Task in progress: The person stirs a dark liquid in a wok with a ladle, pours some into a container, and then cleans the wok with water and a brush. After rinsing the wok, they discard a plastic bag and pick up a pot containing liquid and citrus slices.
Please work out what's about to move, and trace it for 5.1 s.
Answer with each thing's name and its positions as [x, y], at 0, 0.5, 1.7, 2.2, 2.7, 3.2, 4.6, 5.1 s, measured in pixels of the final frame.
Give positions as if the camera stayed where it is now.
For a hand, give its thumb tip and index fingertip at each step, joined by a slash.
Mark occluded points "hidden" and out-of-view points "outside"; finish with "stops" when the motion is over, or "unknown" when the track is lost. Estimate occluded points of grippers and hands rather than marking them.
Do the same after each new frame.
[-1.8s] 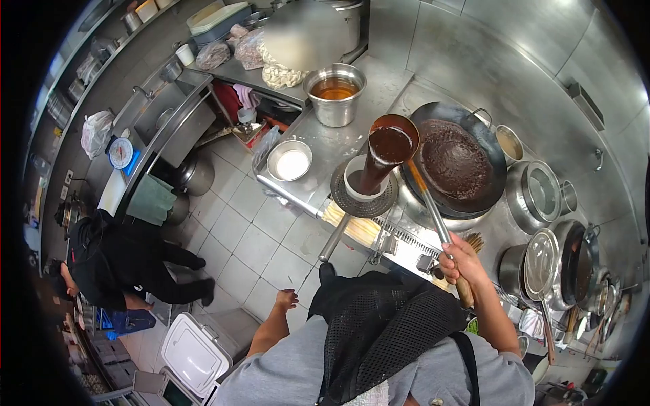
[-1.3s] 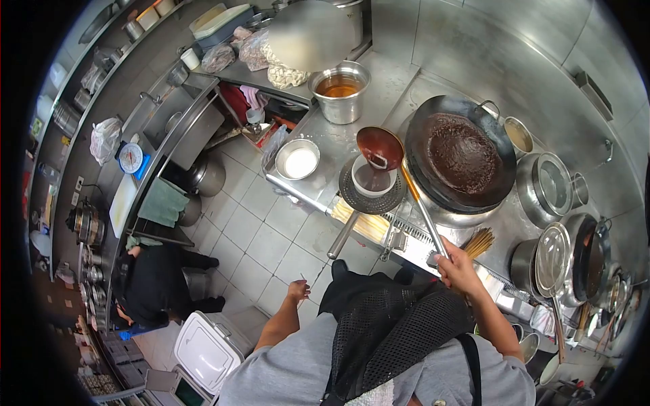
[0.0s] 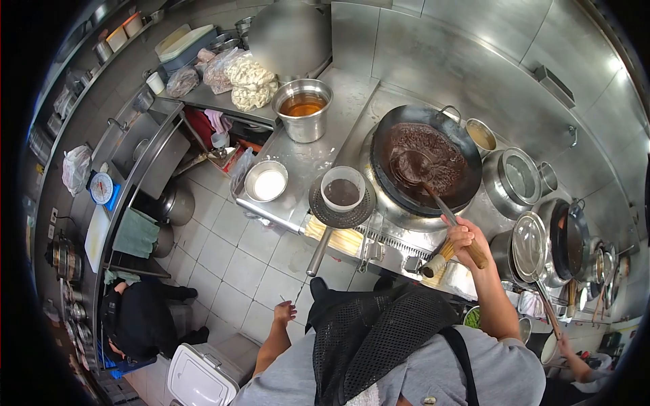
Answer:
long-handled metal ladle: [435, 197] [421, 186] [388, 192] [473, 181] [427, 190] [402, 185] [467, 172] [483, 171]
left hand: [290, 301]/[291, 298] [293, 304]/[294, 302] [288, 299]/[289, 295] [293, 311]/[294, 307] [289, 300]/[291, 295] [292, 303]/[294, 302] [264, 259]/[261, 254] [417, 214]/[418, 193]
right hand: [461, 215]/[446, 212] [463, 219]/[443, 215] [422, 243]/[410, 233] [470, 212]/[471, 206] [455, 213]/[440, 211] [442, 226]/[424, 223] [461, 200]/[460, 196] [484, 204]/[488, 194]

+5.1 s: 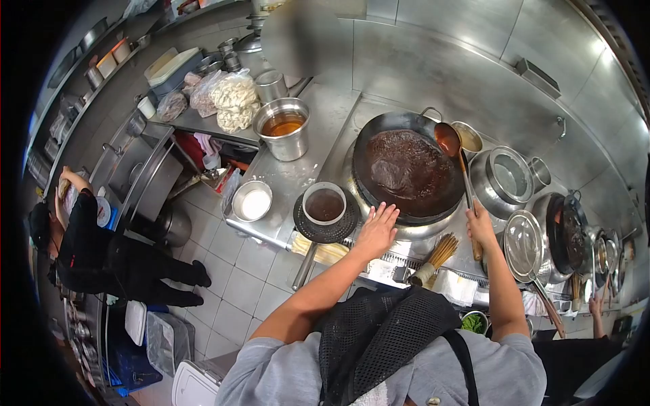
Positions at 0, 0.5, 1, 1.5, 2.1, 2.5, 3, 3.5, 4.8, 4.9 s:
long-handled metal ladle: [464, 175] [409, 206] [387, 192] [360, 198] [361, 215] [445, 187] [401, 207] [367, 206] [453, 182] [434, 192]
left hand: [396, 224]/[396, 204] [365, 231]/[362, 212] [262, 319]/[265, 321] [269, 314]/[271, 314] [253, 283]/[251, 279] [268, 307]/[268, 304] [275, 326]/[275, 324] [269, 317]/[270, 314] [278, 325]/[279, 323] [279, 327]/[280, 324]
right hand: [467, 208]/[472, 197] [429, 229]/[416, 226] [425, 235]/[407, 231] [387, 263]/[383, 245] [391, 267]/[383, 261] [449, 227]/[447, 220] [427, 236]/[413, 231] [398, 260]/[390, 250] [451, 215]/[450, 209] [440, 224]/[439, 219]

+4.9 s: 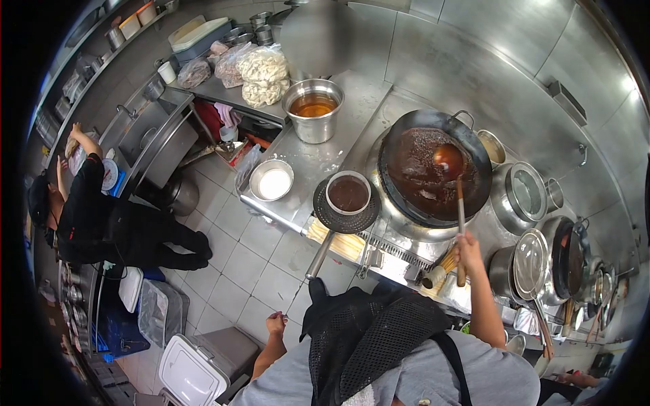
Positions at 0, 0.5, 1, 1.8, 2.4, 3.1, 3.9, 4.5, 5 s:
long-handled metal ladle: [460, 198] [410, 199] [387, 207] [480, 184] [471, 181] [445, 201] [396, 194] [463, 198] [429, 207]
left hand: [281, 311]/[282, 309] [278, 300]/[280, 299] [277, 303]/[280, 300] [430, 245]/[434, 219] [431, 242]/[435, 218] [386, 242]/[390, 229] [314, 224]/[314, 218] [334, 233]/[335, 227] [304, 227]/[304, 221]
right hand: [461, 231]/[460, 226] [435, 255]/[425, 247] [409, 272]/[410, 251] [480, 216]/[477, 209] [471, 207]/[469, 200] [450, 241]/[449, 244] [419, 263]/[420, 243] [469, 243]/[464, 236] [450, 249]/[440, 243]

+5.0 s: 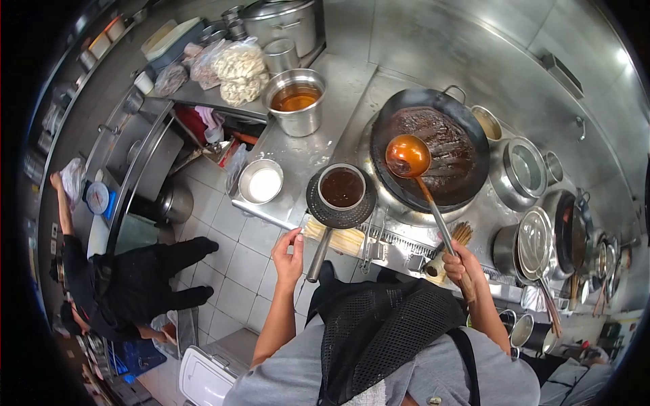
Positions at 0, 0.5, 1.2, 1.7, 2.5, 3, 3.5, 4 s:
long-handled metal ladle: [429, 198] [383, 196] [480, 127] [499, 132] [501, 142] [535, 178] [539, 184] [476, 213]
left hand: [298, 233]/[298, 227] [286, 222]/[286, 215] [308, 215]/[308, 208] [290, 260]/[287, 254] [280, 254]/[275, 247] [444, 207]/[446, 199] [437, 210]/[439, 204] [282, 218]/[282, 215]
right hand: [454, 241]/[443, 235] [409, 276]/[412, 253] [500, 200]/[490, 183] [514, 134]/[513, 134] [511, 165]/[510, 162] [544, 188]/[540, 186] [558, 213]/[551, 202] [485, 275]/[474, 262]

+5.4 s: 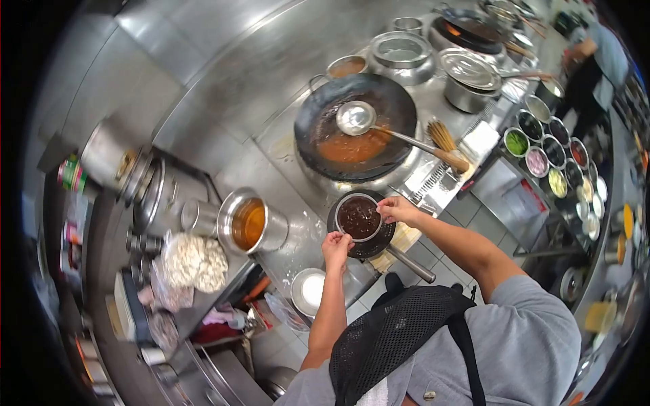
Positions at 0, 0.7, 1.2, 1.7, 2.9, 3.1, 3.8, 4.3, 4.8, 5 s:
long-handled metal ladle: [394, 134] [394, 134] [394, 134] [394, 134] [394, 134] [394, 134] [394, 134] [380, 108] [427, 44] [425, 45]
round plastic container: [359, 217] [514, 248] [619, 277] hidden [638, 248] [638, 248] hidden hidden hidden hidden
left hand: [347, 232]/[343, 230] [489, 253]/[490, 248] [615, 263]/[612, 265] unknown
right hand: [377, 207]/[378, 205] [541, 262]/[535, 257] [625, 291]/[620, 290] unknown

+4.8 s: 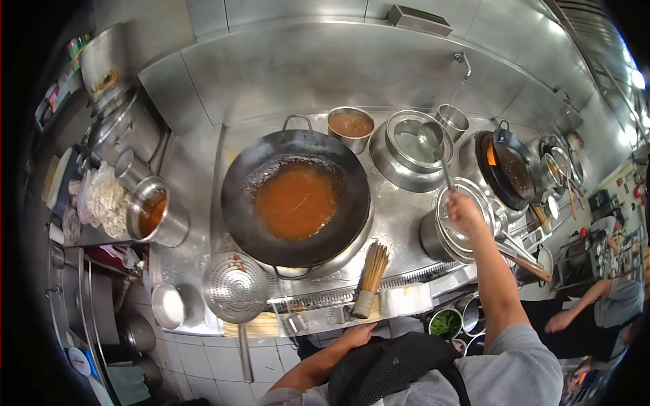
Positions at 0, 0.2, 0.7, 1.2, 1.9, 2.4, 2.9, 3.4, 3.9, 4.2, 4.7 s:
long-handled metal ladle: [444, 162] [435, 166] [416, 190] [347, 237] [354, 200] [420, 217] [432, 168] [424, 181] [385, 215] [411, 267] [410, 276]
perforated metal skimmer: [237, 293] [237, 293] [237, 293] [230, 294] [275, 206] [244, 172] [218, 219] [223, 312] [220, 319] stops
left hand: [370, 331]/[376, 321] [381, 326]/[386, 316] [356, 339]/[357, 326] [237, 356]/[241, 349] [255, 260]/[256, 266] [252, 276]/[227, 240] [246, 324]/[231, 297] [236, 362]/[235, 356] [231, 357]/[238, 353] [202, 341]/[209, 343] [243, 327]/[243, 325]
right hand: [452, 188]/[447, 188] [464, 183]/[452, 183] [482, 252]/[456, 250] [419, 302]/[391, 303] [377, 293]/[373, 284] [417, 285]/[420, 272] [446, 186]/[444, 189] [463, 218]/[445, 219] [390, 313]/[389, 299] [406, 339]/[418, 325] [352, 300]/[376, 278]

